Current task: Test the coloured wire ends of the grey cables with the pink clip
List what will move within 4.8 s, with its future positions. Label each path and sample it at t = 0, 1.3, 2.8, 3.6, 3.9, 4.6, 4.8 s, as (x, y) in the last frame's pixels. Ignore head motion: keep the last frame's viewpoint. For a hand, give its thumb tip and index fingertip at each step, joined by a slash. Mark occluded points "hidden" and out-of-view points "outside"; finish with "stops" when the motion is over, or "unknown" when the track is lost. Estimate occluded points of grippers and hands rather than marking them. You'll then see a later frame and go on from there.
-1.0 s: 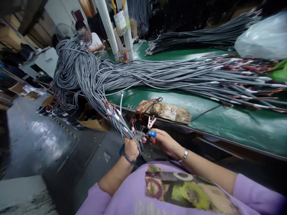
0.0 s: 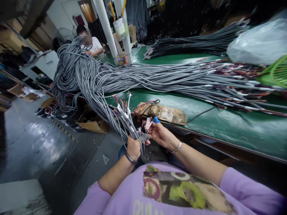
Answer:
bunch of grey cables with coloured wire ends: (130, 125) (130, 126) (128, 127) (127, 127) (128, 128) (129, 131) (138, 131)
left hand: (148, 134)/(147, 137) (147, 132)/(145, 135) (147, 133)/(146, 137) (145, 132)/(144, 135) (145, 132)/(144, 135) (146, 138)/(146, 140) (152, 145)/(150, 147)

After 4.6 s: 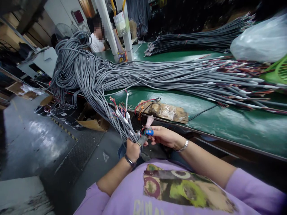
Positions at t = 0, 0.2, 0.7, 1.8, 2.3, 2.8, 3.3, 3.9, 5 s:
bunch of grey cables with coloured wire ends: (130, 129) (139, 129) (128, 126) (129, 126) (129, 124) (131, 123) (125, 126) (126, 125) (123, 129)
left hand: (146, 136)/(146, 139) (153, 144)/(151, 145) (145, 134)/(143, 137) (147, 135)/(145, 137) (147, 132)/(146, 133) (148, 132)/(146, 133) (144, 130)/(142, 132) (146, 129)/(144, 131) (139, 135)/(141, 133)
right hand: (147, 132)/(149, 134) (145, 139)/(148, 139) (148, 136)/(150, 137) (146, 133)/(152, 137) (152, 119)/(150, 126) (152, 115)/(147, 120) (150, 119)/(148, 122) (152, 115)/(146, 121) (155, 128)/(152, 131)

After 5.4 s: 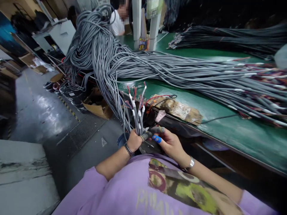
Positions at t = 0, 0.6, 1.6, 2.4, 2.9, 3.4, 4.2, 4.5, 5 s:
bunch of grey cables with coloured wire ends: (139, 122) (136, 128) (109, 125) (125, 121) (130, 118) (134, 121) (131, 120) (135, 120) (131, 117)
left hand: (153, 134)/(150, 135) (150, 144)/(149, 144) (117, 132)/(122, 138) (138, 133)/(135, 137) (146, 129)/(142, 134) (149, 134)/(144, 134) (146, 131)/(140, 134) (150, 133)/(144, 135) (147, 126)/(144, 132)
right hand: (154, 136)/(152, 134) (147, 140)/(145, 140) (125, 138)/(128, 141) (137, 130)/(138, 131) (147, 125)/(148, 130) (143, 130)/(147, 132) (147, 128)/(147, 130) (146, 129)/(147, 130) (149, 129)/(152, 133)

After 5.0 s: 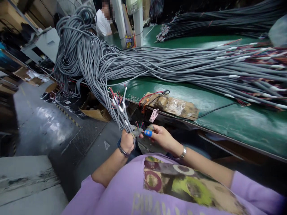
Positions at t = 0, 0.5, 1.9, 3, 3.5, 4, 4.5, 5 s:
bunch of grey cables with coloured wire ends: (126, 121) (131, 120) (127, 123) (135, 114) (140, 110) (137, 114) (133, 116) (133, 114)
left hand: (142, 128)/(141, 134) (146, 130)/(144, 138) (144, 129)/(143, 134) (150, 129)/(146, 131) (152, 128)/(148, 129) (152, 129)/(148, 132) (152, 125)/(148, 131) (151, 124)/(147, 130)
right hand: (145, 132)/(149, 134) (144, 129)/(144, 130) (146, 129)/(149, 131) (157, 115)/(152, 120) (159, 109)/(151, 113) (161, 109)/(153, 117) (157, 112)/(154, 118) (157, 112)/(154, 118)

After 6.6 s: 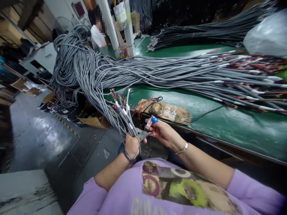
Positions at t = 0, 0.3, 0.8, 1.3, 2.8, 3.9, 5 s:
bunch of grey cables with coloured wire ends: (130, 124) (131, 123) (125, 126) (128, 125) (127, 126) (126, 127) (120, 127)
left hand: (147, 132)/(144, 139) (147, 131)/(145, 138) (144, 133)/(143, 139) (145, 131)/(144, 137) (145, 132)/(144, 139) (143, 132)/(142, 138) (137, 133)/(136, 137)
right hand: (152, 118)/(149, 123) (152, 118)/(149, 122) (152, 118)/(149, 122) (151, 117)/(148, 124) (155, 114)/(148, 124) (151, 118)/(149, 122) (151, 128)/(149, 133)

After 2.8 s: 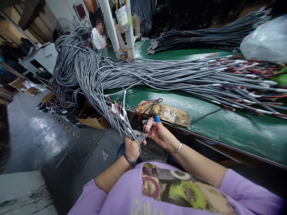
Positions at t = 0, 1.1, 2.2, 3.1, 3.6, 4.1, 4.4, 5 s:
bunch of grey cables with coloured wire ends: (127, 127) (126, 128) (120, 128) (118, 128) (119, 132) (132, 131) (125, 131) (125, 131)
left hand: (145, 134)/(144, 140) (143, 133)/(142, 140) (137, 134)/(136, 139) (136, 135)/(133, 138) (138, 138)/(137, 142) (146, 144)/(143, 150) (141, 138)/(140, 145) (141, 137)/(143, 144)
right hand: (156, 116)/(148, 125) (151, 119)/(149, 123) (151, 130)/(149, 135) (157, 144)/(157, 145) (153, 147)/(151, 146) (140, 141)/(142, 143) (146, 137)/(144, 137) (142, 134)/(143, 137)

